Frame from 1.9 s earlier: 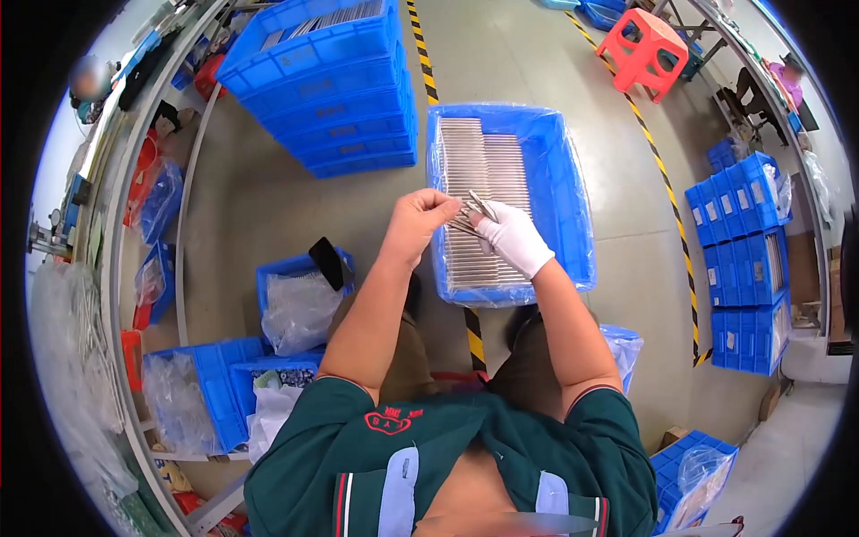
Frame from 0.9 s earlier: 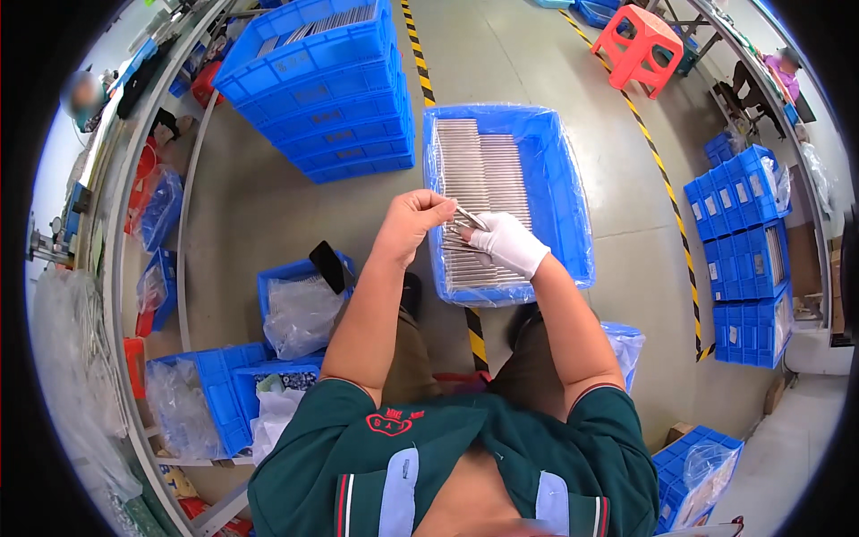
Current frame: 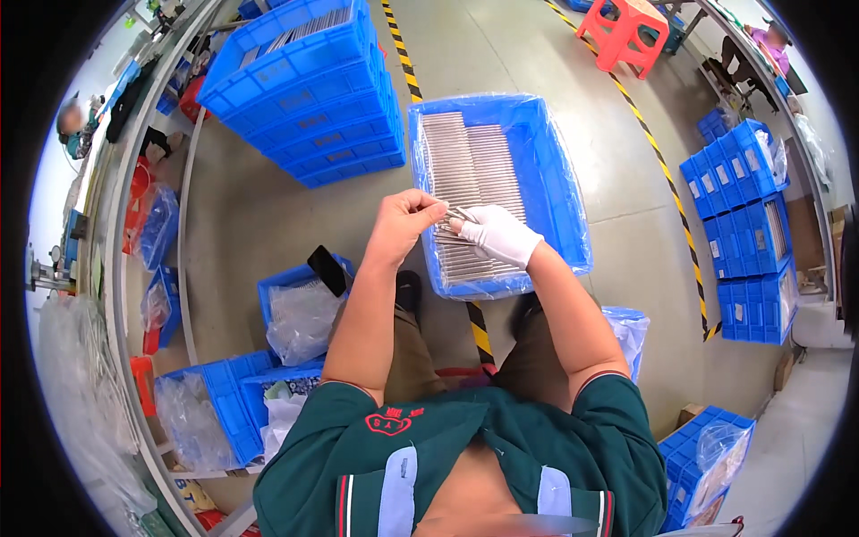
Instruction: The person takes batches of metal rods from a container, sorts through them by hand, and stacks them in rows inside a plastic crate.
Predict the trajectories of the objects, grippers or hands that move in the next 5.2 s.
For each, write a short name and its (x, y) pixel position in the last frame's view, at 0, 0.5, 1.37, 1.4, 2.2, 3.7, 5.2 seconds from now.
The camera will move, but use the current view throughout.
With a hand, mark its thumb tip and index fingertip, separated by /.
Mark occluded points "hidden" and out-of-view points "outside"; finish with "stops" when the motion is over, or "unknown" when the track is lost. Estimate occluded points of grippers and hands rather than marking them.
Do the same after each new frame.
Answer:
bunch of metal rods: (458, 219) (460, 221) (471, 214) (478, 215) (452, 250) (476, 203) (463, 214)
left hand: (444, 209)/(443, 209) (453, 212)/(453, 212) (449, 187)/(467, 190) (451, 189)/(471, 192) (461, 199)/(455, 202) (445, 189)/(446, 197) (439, 190)/(441, 196)
right hand: (452, 225)/(462, 237) (448, 226)/(458, 233) (472, 171)/(467, 186) (481, 166)/(475, 181) (445, 244)/(441, 253) (472, 206)/(474, 212) (464, 211)/(464, 220)

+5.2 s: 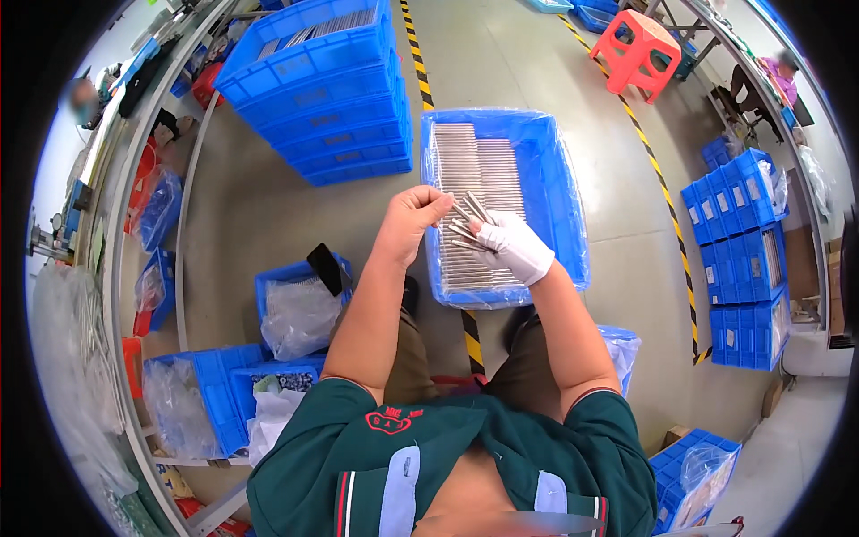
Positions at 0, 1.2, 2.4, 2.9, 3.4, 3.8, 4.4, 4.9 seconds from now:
bunch of metal rods: (470, 223) (465, 231) (466, 223) (476, 228) (479, 218) (463, 247) (490, 205) (487, 207)
left hand: (448, 197)/(449, 204) (453, 215)/(452, 218) (424, 184)/(433, 192) (469, 206)/(484, 200) (455, 193)/(459, 199) (463, 199)/(458, 205) (455, 194)/(458, 205) (463, 207)/(462, 216)
right hand: (471, 219)/(470, 228) (462, 226)/(470, 247) (468, 227)/(464, 242) (480, 190)/(477, 188) (494, 193)/(482, 206) (455, 249)/(453, 258) (485, 212)/(488, 216) (484, 210)/(496, 217)

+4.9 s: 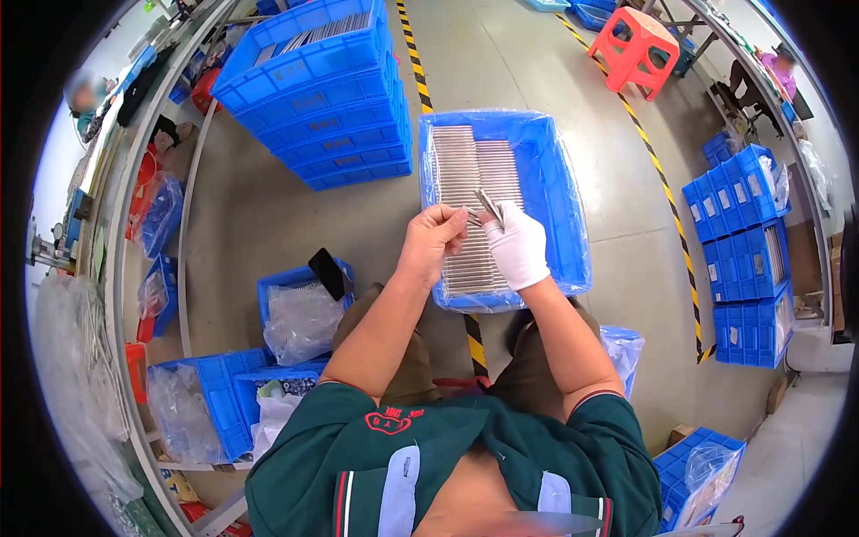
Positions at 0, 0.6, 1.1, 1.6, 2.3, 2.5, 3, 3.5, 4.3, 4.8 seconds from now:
bunch of metal rods: (486, 211) (481, 211) (479, 220) (470, 229) (467, 231) (468, 235) (463, 242) (472, 238) (494, 155) (488, 148)
left hand: (462, 211)/(461, 220) (455, 204)/(457, 207) (456, 208)/(459, 211) (455, 212)/(455, 214) (453, 206)/(453, 207) (457, 212)/(457, 214) (451, 213)/(453, 213) (444, 206)/(445, 207) (441, 219)/(444, 224) (442, 221)/(445, 228)
right hand: (483, 213)/(496, 220) (479, 216)/(492, 221) (477, 221)/(477, 233) (470, 227)/(472, 243) (467, 230)/(470, 244) (464, 232)/(469, 250) (460, 243)/(466, 261) (471, 238)/(476, 252) (495, 159)/(495, 160) (500, 149)/(498, 148)

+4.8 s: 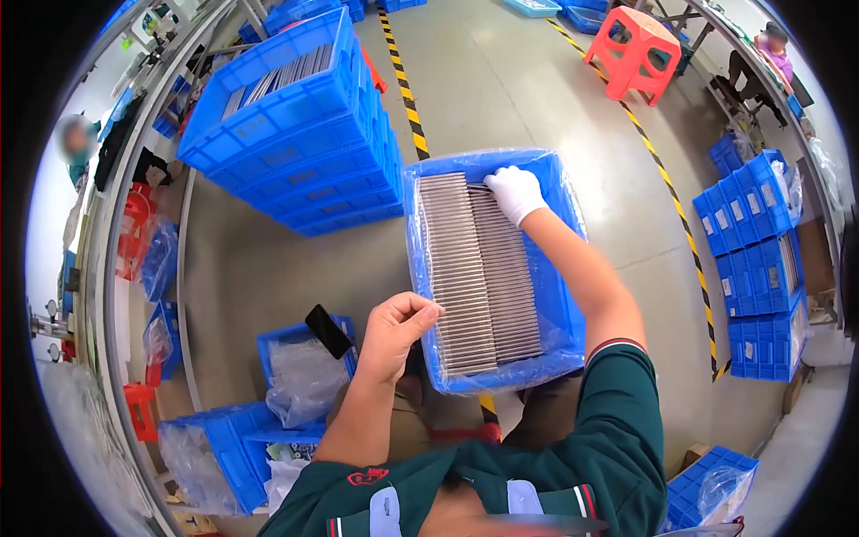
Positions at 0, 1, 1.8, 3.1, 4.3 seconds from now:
left hand: (434, 305)/(437, 310) (436, 303)/(441, 308) (444, 302)/(449, 307) (474, 313)/(461, 308) (463, 315)/(451, 311)
right hand: (498, 188)/(495, 187) (516, 180)/(517, 173) (515, 175)/(526, 169) (582, 462)/(583, 460) (593, 469)/(591, 474)

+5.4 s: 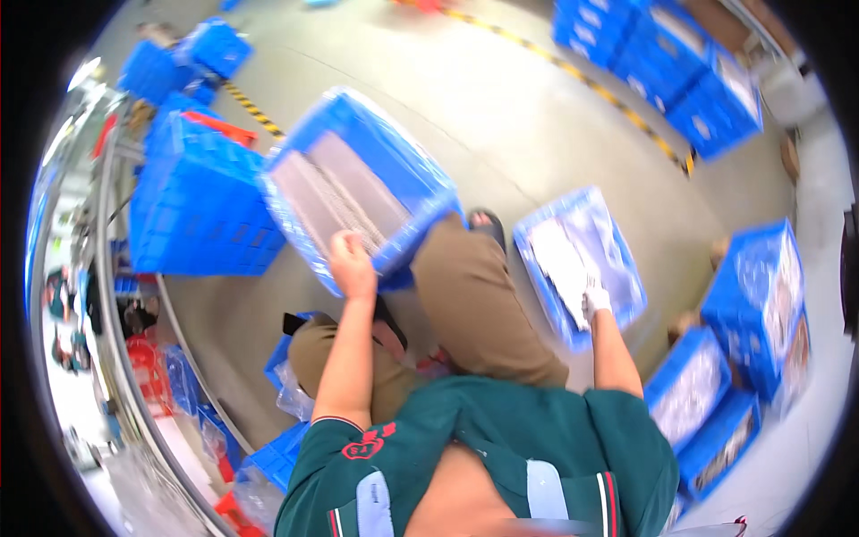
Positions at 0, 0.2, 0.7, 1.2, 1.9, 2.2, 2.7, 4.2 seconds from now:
bunch of metal rods: (589, 298) (574, 217) (319, 179) (325, 204) (330, 202) (324, 213) (319, 218) (319, 233)
left hand: (355, 233)/(353, 233) (357, 223)/(359, 228) (285, 216)/(294, 217) (293, 220)/(300, 222) (302, 219)/(305, 218) (299, 221)/(305, 222) stops
right hand: (585, 288)/(584, 292) (568, 212)/(564, 220) (321, 188)/(326, 192) (329, 210)/(334, 206) (332, 204)/(335, 200) (325, 217)/(328, 213) (318, 226)/(324, 229) (313, 231)/(330, 238)

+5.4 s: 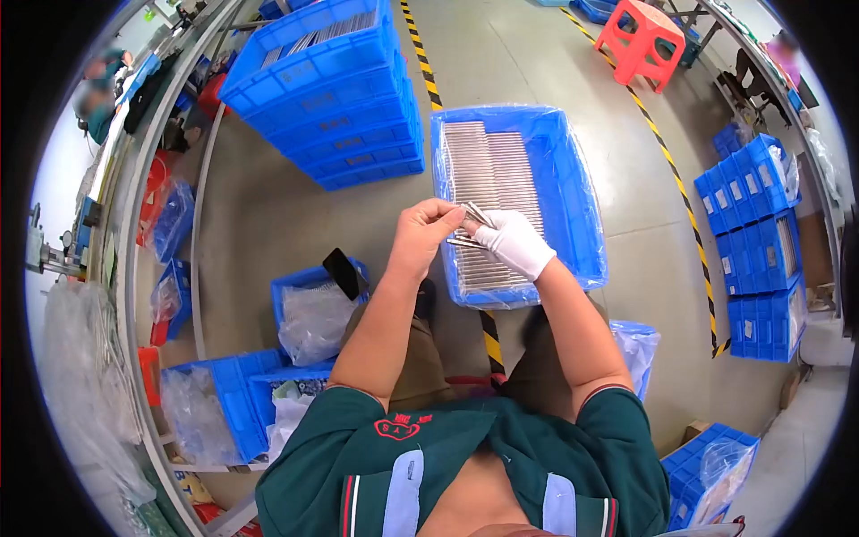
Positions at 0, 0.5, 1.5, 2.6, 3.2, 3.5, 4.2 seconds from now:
bunch of metal rods: (470, 226) (474, 227) (471, 228) (462, 235) (466, 231) (470, 227) (492, 231)
left hand: (457, 210)/(461, 214) (459, 208)/(466, 209) (456, 208)/(460, 209) (464, 212)/(468, 212) (458, 206)/(470, 210) (462, 202)/(466, 202) (480, 202)/(498, 202)
right hand: (466, 224)/(471, 237) (471, 223)/(474, 237) (469, 230)/(474, 244) (457, 236)/(464, 241) (464, 230)/(471, 238) (468, 228)/(476, 238) (496, 184)/(497, 189)

